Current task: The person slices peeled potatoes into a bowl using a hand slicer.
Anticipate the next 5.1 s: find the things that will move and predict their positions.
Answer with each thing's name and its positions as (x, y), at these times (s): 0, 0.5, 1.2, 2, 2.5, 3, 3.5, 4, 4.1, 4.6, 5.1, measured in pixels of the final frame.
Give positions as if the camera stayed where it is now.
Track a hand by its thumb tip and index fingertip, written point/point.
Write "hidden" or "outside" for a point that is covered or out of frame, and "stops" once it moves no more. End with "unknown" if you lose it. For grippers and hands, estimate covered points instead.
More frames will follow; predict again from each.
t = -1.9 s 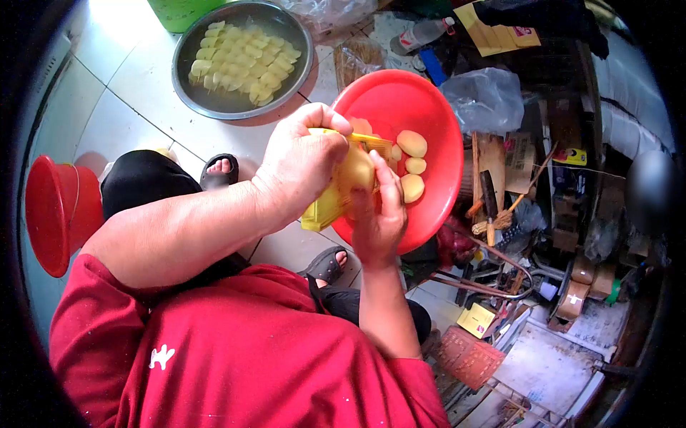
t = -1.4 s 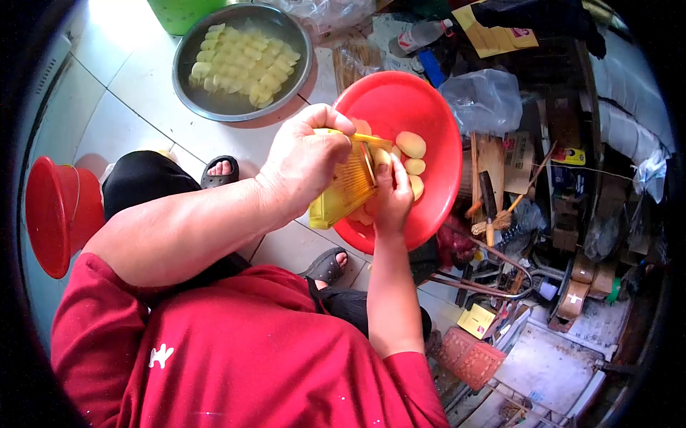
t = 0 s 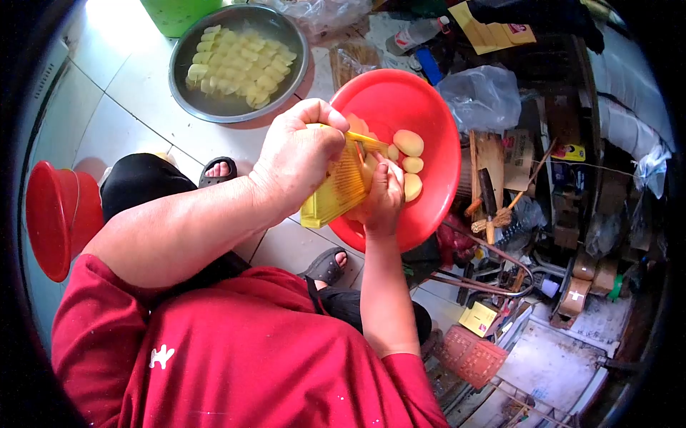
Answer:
yellow hand slicer: (339, 180) (331, 183) (338, 192) (338, 195) (334, 190) (333, 193) (336, 195) (340, 192) (342, 189) (352, 158) (357, 133)
left hand: (336, 146)/(344, 129) (334, 152)/(340, 135) (341, 161)/(346, 144) (341, 162)/(347, 147) (339, 160)/(344, 143) (339, 166)/(344, 148) (336, 165)/(343, 149) (338, 162)/(344, 146) (336, 156)/(342, 141) (335, 122)/(338, 102) (328, 90)/(331, 70)
right hand: (384, 165)/(379, 154) (357, 158)/(365, 166) (382, 147)/(382, 140) (385, 148)/(383, 144) (375, 150)/(372, 144) (379, 140)/(375, 135) (374, 135)/(365, 132) (382, 128)/(372, 125) (393, 130)/(383, 126) (406, 197)/(399, 192) (366, 165)/(386, 149)

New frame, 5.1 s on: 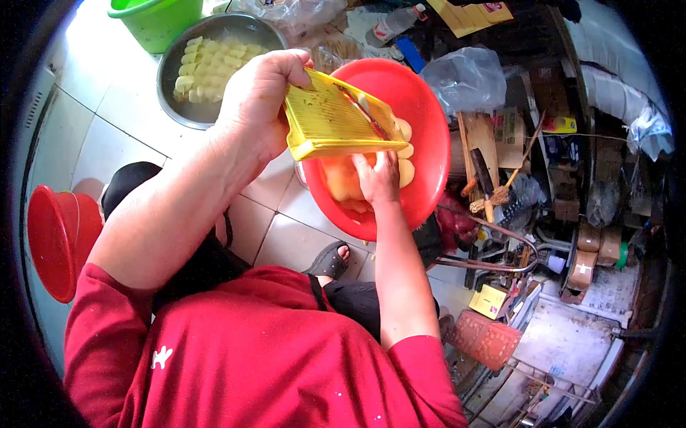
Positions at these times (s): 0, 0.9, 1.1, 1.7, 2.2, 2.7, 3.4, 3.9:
yellow hand slicer: (338, 116) (334, 99) (338, 97) (338, 113) (323, 127) (327, 124) (330, 156) (327, 144)
peeled potato: (402, 129) (402, 129) (402, 129) (402, 129) (402, 129) (402, 129) (402, 129) (378, 126)
left hand: (306, 78)/(307, 61) (295, 58)/(298, 40) (302, 56)/(305, 38) (302, 74)/(302, 51) (298, 91)/(304, 65) (299, 87)/(301, 64) (309, 128)/(321, 107) (307, 117)/(317, 95)
right hand: (355, 152)/(374, 135) (336, 144)/(353, 120) (332, 118)/(345, 94) (313, 179)/(315, 147) (324, 184)/(330, 157) (335, 159)/(341, 140) (358, 184)/(364, 168) (375, 143)/(384, 116)

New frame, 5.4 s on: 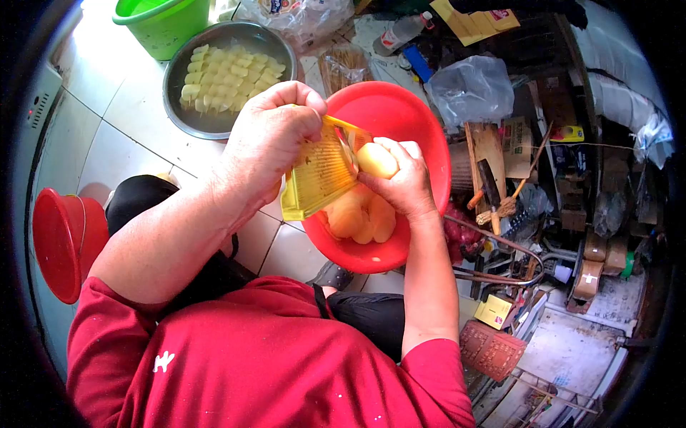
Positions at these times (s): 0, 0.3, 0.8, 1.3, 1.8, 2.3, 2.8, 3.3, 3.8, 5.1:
yellow hand slicer: (324, 167) (325, 167) (324, 170) (324, 172) (323, 172) (322, 172) (321, 174) (319, 172) (317, 173) (310, 174)
peeled potato: (377, 159) (377, 158) (374, 156) (372, 157) (364, 148) (365, 160) (358, 166) (355, 159) (351, 165) (330, 171)
left hand: (310, 133)/(320, 116) (311, 132)/(321, 115) (318, 138)/(327, 118) (317, 138)/(327, 121) (318, 136)/(326, 120) (320, 139)/(328, 121) (322, 142)/(330, 123) (314, 139)/(322, 121) stops
right hand: (362, 176)/(380, 141) (360, 171)/(379, 140) (362, 164)/(387, 143) (361, 174)/(382, 140) (355, 164)/(374, 127) (360, 177)/(375, 138) (363, 182)/(368, 141) (354, 168)/(372, 126) (350, 175)/(380, 124) (342, 177)/(363, 150)

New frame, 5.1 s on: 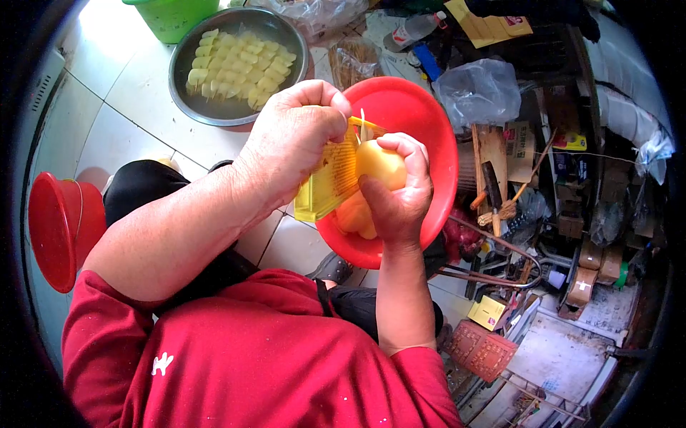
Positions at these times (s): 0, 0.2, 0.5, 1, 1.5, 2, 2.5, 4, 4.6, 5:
peeled potato: (381, 165) (383, 165) (384, 167) (382, 167) (383, 168) (384, 167) (381, 169) (382, 155) (372, 164) (359, 172)
left hand: (336, 135)/(346, 116) (337, 134)/(345, 116) (337, 136)/(347, 119) (331, 132)/(340, 116) (329, 133)/(338, 116) (327, 132)/(336, 114) (322, 130)/(333, 112) (327, 117)/(329, 114) (320, 133)/(327, 118) (320, 138)/(327, 123)
right hand: (361, 171)/(384, 145) (369, 173)/(386, 146) (370, 177)/(387, 150) (367, 175)/(386, 151) (375, 171)/(397, 149) (374, 172)/(398, 150) (376, 170)/(399, 149) (372, 160)/(383, 141) (357, 165)/(370, 149) (350, 172)/(350, 156)

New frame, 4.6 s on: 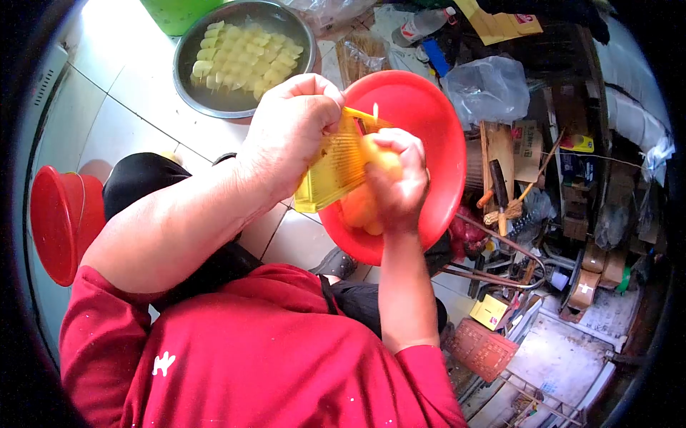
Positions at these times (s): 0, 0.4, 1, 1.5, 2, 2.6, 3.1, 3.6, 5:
peeled potato: (381, 158) (368, 166) (370, 162) (385, 150) (372, 154) (384, 148) stops
left hand: (328, 126)/(336, 110) (328, 131)/(336, 115) (334, 117)/(338, 116) (334, 132)/(343, 120) (333, 130)/(341, 117) (341, 111)/(343, 114) (337, 106)/(339, 107) (337, 112)/(338, 114) (328, 127)/(336, 114)
right hand: (365, 159)/(379, 143) (358, 167)/(359, 150) (361, 159)/(368, 140) (390, 136)/(391, 132) (366, 150)/(369, 138) (389, 135)/(391, 132) (397, 149)/(397, 136) (392, 145)/(396, 138) (386, 144)/(389, 136)

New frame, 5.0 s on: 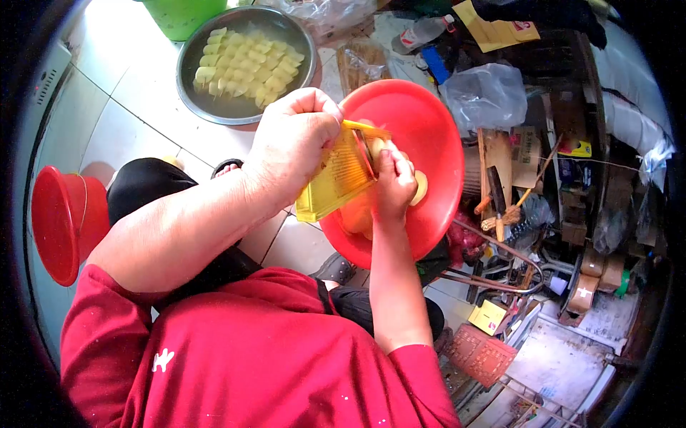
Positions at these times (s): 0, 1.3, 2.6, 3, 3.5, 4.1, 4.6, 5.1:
yellow hand slicer: (340, 170) (346, 168) (361, 180) (364, 185) (359, 183) (367, 184) (370, 182) (381, 181)
peeled potato: (381, 154) (382, 160) (379, 169) (382, 163) hidden hidden hidden hidden
left hand: (327, 138)/(336, 125) (328, 135)/(336, 121) (332, 144)/(342, 128) (338, 150)/(349, 134) (333, 152)/(345, 135) (337, 155)/(351, 134) (339, 152)/(350, 137) (344, 155)/(359, 136)
right hand: (384, 152)/(387, 144) (382, 153)/(379, 154) (379, 161)/(381, 164) (388, 149)/(387, 155) (390, 131)/(386, 129) (393, 134)/(392, 134) (400, 136)/(399, 136) (402, 167)/(411, 150)

